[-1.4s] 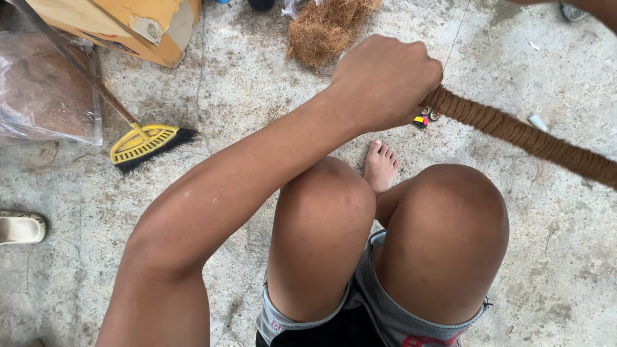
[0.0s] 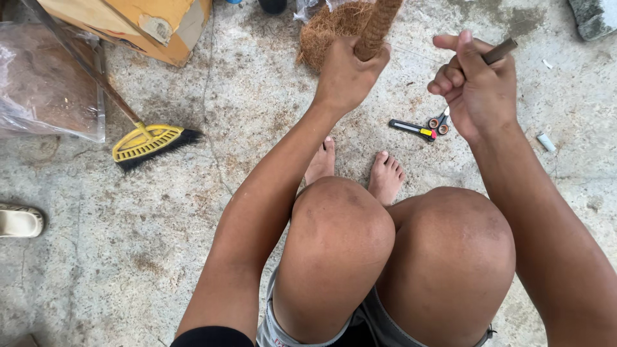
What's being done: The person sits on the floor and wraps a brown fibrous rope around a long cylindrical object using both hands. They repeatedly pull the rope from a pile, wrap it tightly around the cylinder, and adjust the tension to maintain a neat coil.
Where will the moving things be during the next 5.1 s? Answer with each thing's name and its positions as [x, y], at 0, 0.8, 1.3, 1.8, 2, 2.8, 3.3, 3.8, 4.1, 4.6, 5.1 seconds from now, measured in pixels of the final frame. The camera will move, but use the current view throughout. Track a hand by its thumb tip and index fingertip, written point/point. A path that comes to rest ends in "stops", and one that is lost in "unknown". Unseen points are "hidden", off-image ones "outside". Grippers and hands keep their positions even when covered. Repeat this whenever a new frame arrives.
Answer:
long brown coir-wrapped pole: [379, 26] [423, 26] [520, 155] [411, 30] [383, 24] [351, 23] [437, 11] [513, 165] [516, 196] [390, 7] outside
small brown thread spool tube: [494, 55] [393, 79] [422, 63] [453, 46] [430, 42] [479, 72] [369, 96] [438, 59] [477, 37] [451, 47] [442, 42]
left hand: [385, 53]/[374, 74] [397, 43]/[392, 30] [424, 111]/[416, 109] [397, 60]/[393, 55] [384, 50]/[378, 50] [365, 45]/[357, 63] [381, 34]/[382, 39] [404, 116]/[395, 117] [396, 130]/[393, 122] [382, 54]/[376, 63] [375, 45]/[356, 77]
right hand: [465, 33]/[435, 50] [415, 71]/[449, 70] [444, 43]/[475, 47] [417, 39]/[440, 71] [405, 47]/[428, 83] [446, 61]/[441, 99] [377, 87]/[420, 94] unknown

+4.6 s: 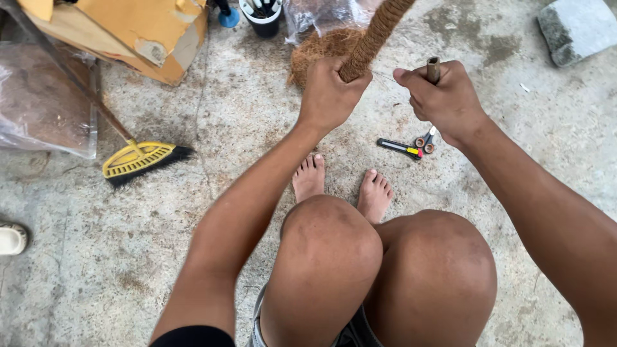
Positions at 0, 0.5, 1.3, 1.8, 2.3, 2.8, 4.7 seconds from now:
long brown coir-wrapped pole: [377, 35] [365, 26] [370, 15] [478, 115] [491, 220] [434, 36] [476, 115]
small brown thread spool tube: [433, 72] [425, 68] [350, 121] [399, 50] [436, 90] [392, 98] hidden
left hand: [370, 76]/[365, 85] [364, 68]/[347, 97] [359, 49]/[352, 64] [385, 101]/[380, 105] [378, 138]/[374, 135] [360, 100]/[355, 93] [388, 102]/[382, 104]
right hand: [397, 74]/[423, 102] [404, 58]/[393, 85] [347, 117]/[372, 128] [396, 67]/[415, 61] [401, 109]/[448, 121] [372, 101]/[387, 122] [392, 36]/[422, 36]

